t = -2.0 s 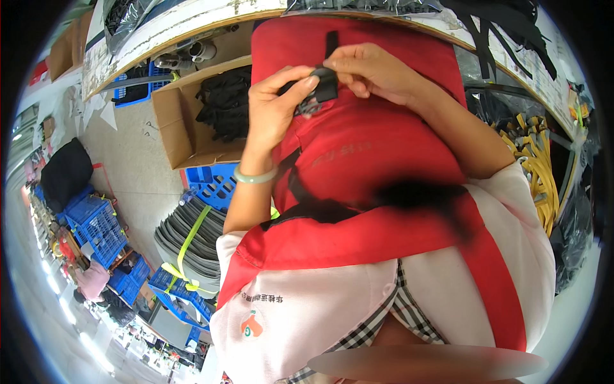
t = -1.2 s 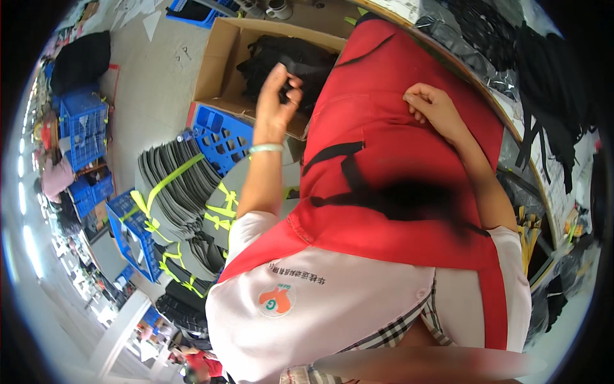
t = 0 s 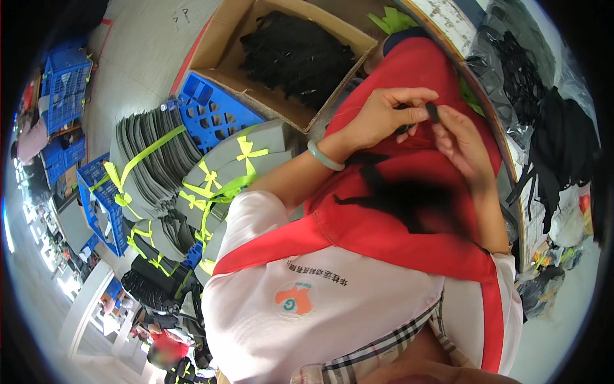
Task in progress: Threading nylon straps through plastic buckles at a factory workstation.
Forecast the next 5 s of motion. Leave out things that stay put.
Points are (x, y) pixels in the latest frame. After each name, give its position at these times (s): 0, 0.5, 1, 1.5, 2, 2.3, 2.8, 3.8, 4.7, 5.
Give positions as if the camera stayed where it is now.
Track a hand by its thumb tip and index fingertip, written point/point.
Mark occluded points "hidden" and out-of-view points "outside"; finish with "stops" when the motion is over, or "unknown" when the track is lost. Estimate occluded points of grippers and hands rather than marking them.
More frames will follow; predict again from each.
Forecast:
black nylon strap: hidden hidden hidden (554, 167) (471, 170) (466, 167) (459, 166) (462, 163) (458, 136) (453, 123)
black plastic buckle: (433, 112) (442, 115) (453, 139) (451, 123) (458, 121) (459, 125) (452, 128) (458, 125) (456, 122) (453, 120)
handful of black plastic buckles: (403, 125) (411, 125) (436, 145) (435, 129) (444, 116) (446, 125) (442, 126) (434, 127) (431, 113) (429, 113)
left hand: (423, 110)/(434, 103) (434, 102)/(430, 126) (457, 131)/(448, 142) (454, 115)/(454, 121) (453, 131)/(461, 124) (454, 130)/(464, 124) (448, 133)/(458, 127) (449, 133)/(454, 127) (454, 119)/(454, 119) (451, 125)/(455, 120)
right hand: (443, 110)/(434, 114) (454, 122)/(448, 118) (531, 154)/(532, 150) (567, 151)/(572, 148) (474, 140)/(466, 145) (475, 134)/(466, 137) (464, 132)/(456, 136) (474, 127)/(458, 118) (465, 136)/(465, 131) (463, 124)/(457, 118)

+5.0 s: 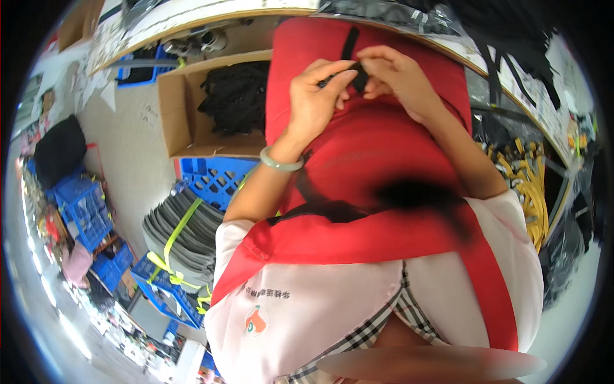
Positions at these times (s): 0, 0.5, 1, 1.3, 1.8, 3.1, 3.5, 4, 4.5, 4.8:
black nylon strap: (357, 72) (262, 84) hidden hidden hidden hidden hidden hidden hidden hidden
black nylon strap: hidden hidden hidden hidden (491, 61) (405, 96) (390, 92) (374, 60) (359, 69) (297, 84)
black plastic buckle: hidden hidden (354, 76) (360, 78) (347, 62) (361, 53) (357, 53) (358, 58) (361, 72) (247, 100)
handful of black plastic buckles: (324, 83) (167, 136) (313, 91) (330, 75) (333, 89) (334, 74) (336, 79) (339, 84) hidden hidden
left hand: (353, 75)/(355, 67) (197, 112)/(179, 92) (340, 93)/(339, 55) (356, 82)/(362, 65) (346, 63)/(352, 63) (361, 66)/(362, 53) (358, 68)/(356, 62) (348, 55)/(356, 56) (350, 74)/(357, 70) (229, 93)/(237, 87)
right hand: (366, 64)/(363, 63) (349, 64)/(345, 71) (360, 70)/(355, 75) (365, 66)/(354, 69) (478, 16)/(477, 8) (376, 53)/(375, 67) (375, 48)/(364, 57) (386, 63)/(381, 56) (370, 66)/(363, 73) (411, 29)/(406, 31)

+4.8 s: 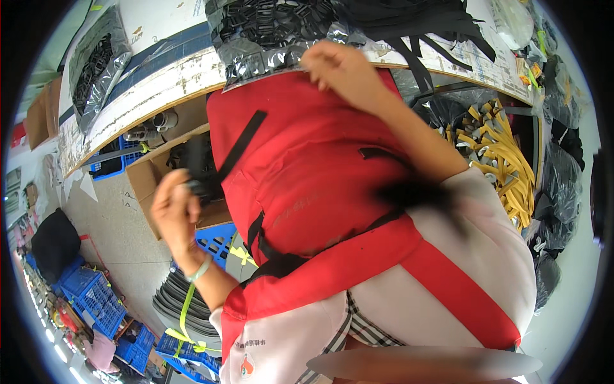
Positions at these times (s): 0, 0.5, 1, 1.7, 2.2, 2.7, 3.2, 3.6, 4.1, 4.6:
black nylon strap: hidden hidden (306, 146) (297, 135) (272, 122) (273, 125) (231, 154) hidden hidden hidden
black nylon strap: hidden hidden hidden hidden hidden hidden hidden (363, 30) (293, 154) (300, 148)
black plastic buckle: hidden (220, 152) (259, 123) (260, 121) (263, 118) (263, 117) hidden hidden hidden hidden
black plastic buckle: hidden hidden (244, 150) (253, 153) (260, 151) (241, 146) (165, 197) (215, 157) (253, 136) (255, 132)
left hand: (181, 185)/(185, 177) (222, 156)/(223, 146) (263, 135)/(264, 128) (267, 134)/(263, 126) (257, 128)/(266, 123) (263, 131)/(260, 120) (161, 204)/(159, 193) (221, 159)/(219, 142) (262, 142)/(266, 138) (263, 138)/(266, 131)
right hand: (309, 65)/(308, 68) (346, 7)/(348, 1) (270, 128)/(275, 133) (269, 112)/(267, 116) (276, 130)/(268, 125) (273, 115)/(273, 112) (324, 32)/(327, 26) (354, 17)/(351, 9) (256, 137)/(264, 145) (261, 131)/(267, 141)

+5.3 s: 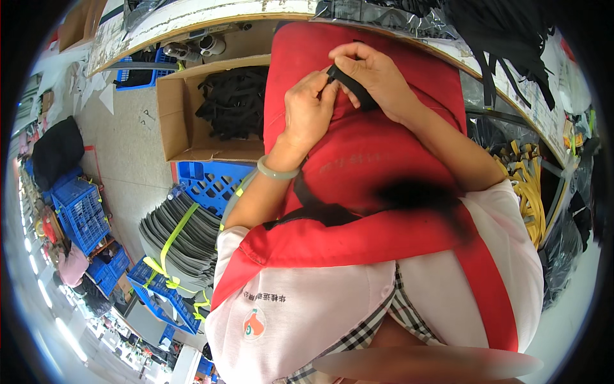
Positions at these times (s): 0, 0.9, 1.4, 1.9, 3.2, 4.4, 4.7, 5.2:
black nylon strap: (361, 94) (344, 84) (336, 84) (333, 82) hidden hidden hidden hidden
cardboard box of black straps: (216, 109) (216, 109) (216, 109) (216, 109) (218, 112) (166, 170) (172, 184) (162, 173)
left hand: (334, 86)/(337, 75) (328, 77)/(327, 67) (326, 81)/(326, 69) (321, 80)/(320, 68) (289, 124)/(283, 116) (247, 198)/(249, 193) (265, 157)/(266, 163) (278, 145)/(273, 145)
right hand: (340, 64)/(334, 58) (344, 76)/(345, 76) (337, 81)/(345, 86) (333, 86)/(344, 90) (259, 61)/(257, 56) (205, 72)/(211, 62) (203, 87)/(205, 74) (214, 79)/(217, 66)

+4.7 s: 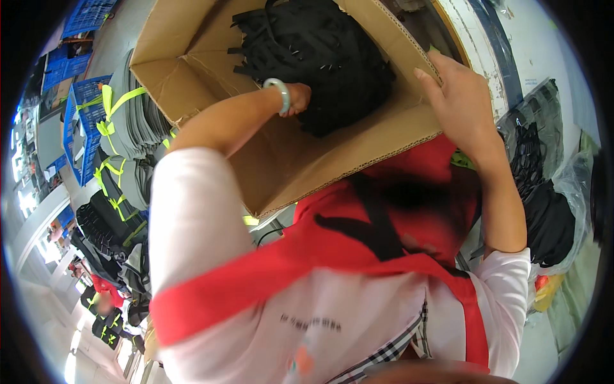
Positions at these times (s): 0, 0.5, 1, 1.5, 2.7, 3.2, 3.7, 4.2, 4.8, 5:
cardboard box of black straps: (288, 91) (300, 75) (286, 75) (289, 76) (275, 76) (299, 46) (293, 58) (297, 58) (318, 42) (329, 41)
left hand: (295, 111)/(290, 116) (305, 108)/(301, 103) (307, 109)/(303, 105) (311, 114)/(307, 114) (286, 92)/(282, 92) (290, 52)/(289, 52) (330, 52)/(337, 45) (342, 53)/(343, 51) (371, 72)/(378, 67) (367, 67)/(371, 62)
right hand: (417, 67)/(425, 59) (437, 84)/(447, 80) (434, 92)/(448, 92) (435, 93)/(448, 93) (401, 59)/(408, 53) (403, 47)/(409, 45) (358, 61)/(359, 60) (352, 78)/(350, 71) (374, 76)/(372, 74) (373, 71)/(373, 70)

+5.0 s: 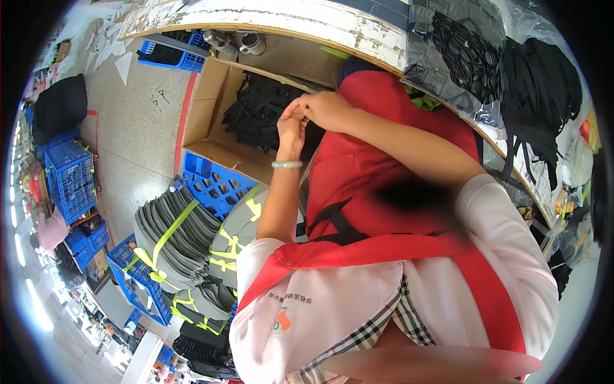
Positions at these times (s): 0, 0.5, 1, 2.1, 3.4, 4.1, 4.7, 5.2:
black nylon strap: hidden hidden hidden (492, 165) (442, 156) (431, 141) hidden hidden
black plastic buckle: hidden (373, 110) (415, 125) (455, 110) (436, 122) (432, 128) hidden hidden
left hand: (303, 106)/(303, 98) (359, 106)/(367, 92) (415, 128)/(418, 122) (452, 121)/(452, 116) (430, 130)/(431, 123) (423, 131)/(426, 120) (279, 135)/(275, 111) (466, 71)/(461, 34)
right hand: (304, 109)/(305, 107) (385, 104)/(380, 111) (504, 125)/(505, 120) (503, 158)/(500, 148) (450, 127)/(439, 120) (443, 135)/(443, 127) (421, 129)/(415, 133) (402, 145)/(401, 147)

